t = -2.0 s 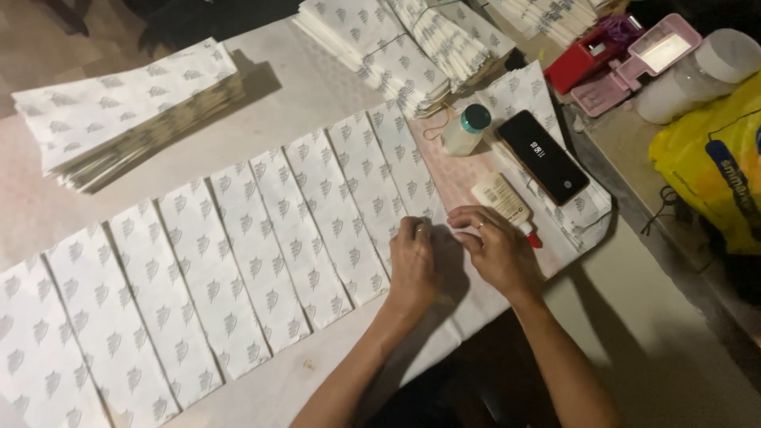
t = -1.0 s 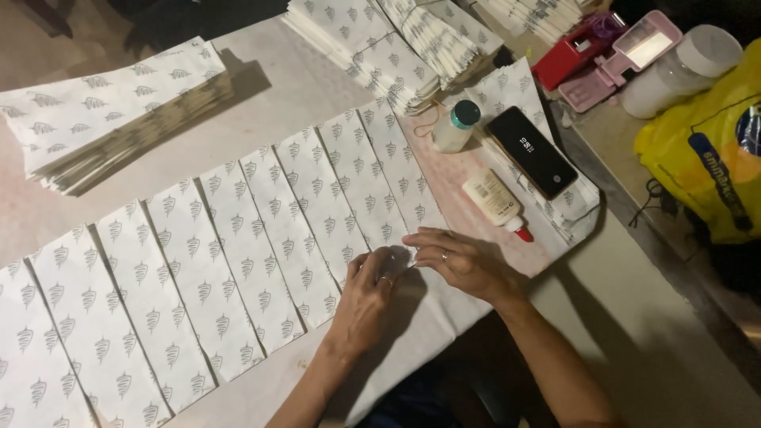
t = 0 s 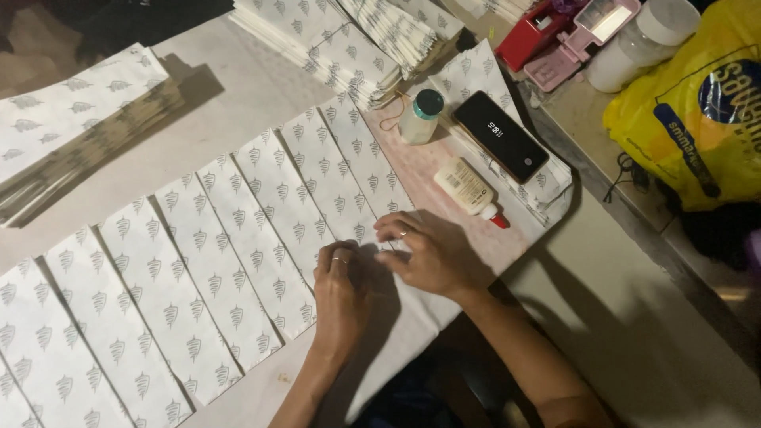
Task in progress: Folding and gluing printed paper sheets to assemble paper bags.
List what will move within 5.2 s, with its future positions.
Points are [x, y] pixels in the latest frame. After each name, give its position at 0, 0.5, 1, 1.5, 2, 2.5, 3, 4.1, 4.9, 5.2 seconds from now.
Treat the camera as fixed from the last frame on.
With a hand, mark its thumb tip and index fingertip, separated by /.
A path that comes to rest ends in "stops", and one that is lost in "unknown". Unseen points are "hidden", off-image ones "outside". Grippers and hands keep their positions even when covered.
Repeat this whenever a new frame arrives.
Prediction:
left hand: [367, 272]/[365, 266] [379, 279]/[369, 256] [377, 276]/[363, 255] [325, 309]/[328, 295] [328, 308]/[329, 296] [326, 301]/[330, 290] [321, 296]/[326, 298] [276, 347]/[289, 329] [295, 344]/[294, 329] [279, 347]/[288, 329]
right hand: [377, 259]/[382, 246] [384, 249]/[385, 245] [379, 250]/[379, 240] [355, 294]/[342, 283] [353, 291]/[348, 283] [347, 279]/[351, 283] [341, 284]/[338, 270] [317, 326]/[300, 313] [314, 315]/[300, 304] [305, 313]/[314, 317]

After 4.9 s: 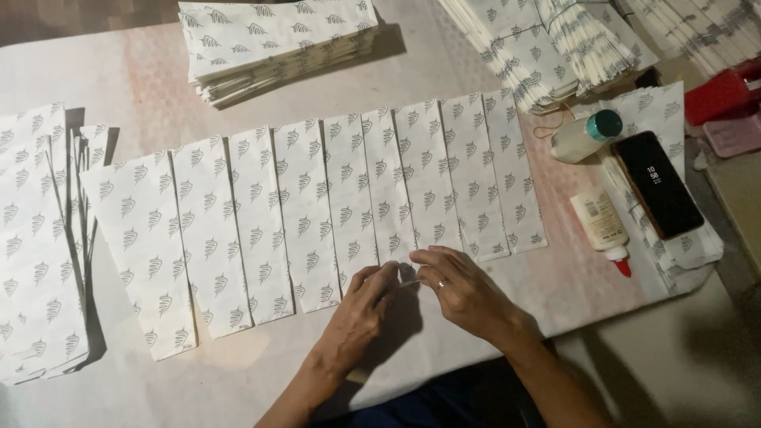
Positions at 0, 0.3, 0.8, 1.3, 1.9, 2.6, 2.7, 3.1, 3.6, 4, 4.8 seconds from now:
left hand: [394, 295]/[397, 282] [382, 291]/[395, 279] [391, 295]/[386, 280] [382, 299]/[379, 286] [341, 311]/[345, 294] [336, 307]/[343, 302] [339, 301]/[343, 302] [343, 295]/[339, 292] [340, 309]/[339, 294] [292, 315]/[300, 311] [293, 314]/[299, 308]
right hand: [422, 276]/[417, 261] [422, 270]/[426, 278] [415, 280]/[422, 264] [422, 272]/[417, 263] [372, 299]/[367, 288] [376, 292]/[374, 285] [374, 289]/[375, 288] [362, 289]/[363, 276] [372, 289]/[361, 277] [322, 310]/[320, 303] [326, 305]/[328, 302]

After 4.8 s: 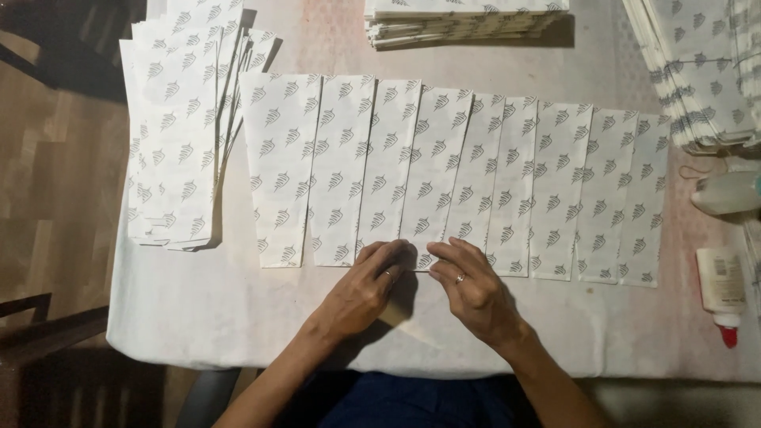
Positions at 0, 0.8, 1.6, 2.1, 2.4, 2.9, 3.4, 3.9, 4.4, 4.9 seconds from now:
left hand: [400, 268]/[405, 264] [391, 266]/[399, 259] [362, 270]/[363, 259] [354, 262]/[361, 252] [355, 261]/[357, 254] [350, 262]/[356, 259] [365, 256]/[358, 246] [364, 267]/[357, 256] [311, 265]/[312, 264] [311, 265]/[312, 261]
right hand: [430, 270]/[432, 268] [426, 266]/[426, 257] [400, 269]/[396, 253] [386, 268]/[387, 256] [380, 270]/[383, 257] [388, 263]/[387, 258] [373, 261]/[386, 253] [388, 259]/[383, 254] [337, 269]/[338, 262] [336, 268]/[337, 263]

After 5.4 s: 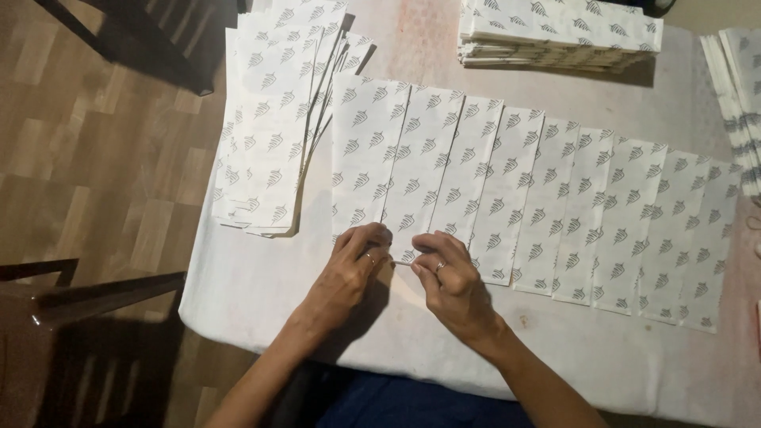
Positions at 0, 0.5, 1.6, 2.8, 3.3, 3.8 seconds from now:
left hand: [390, 255]/[389, 253] [390, 253]/[382, 249] [330, 271]/[339, 262] [338, 252]/[330, 248] [346, 253]/[333, 242] [326, 251]/[326, 242]
right hand: [413, 261]/[416, 263] [405, 258]/[414, 247] [352, 276]/[354, 260] [358, 257]/[365, 249] [363, 262]/[363, 247] [359, 261]/[362, 254]

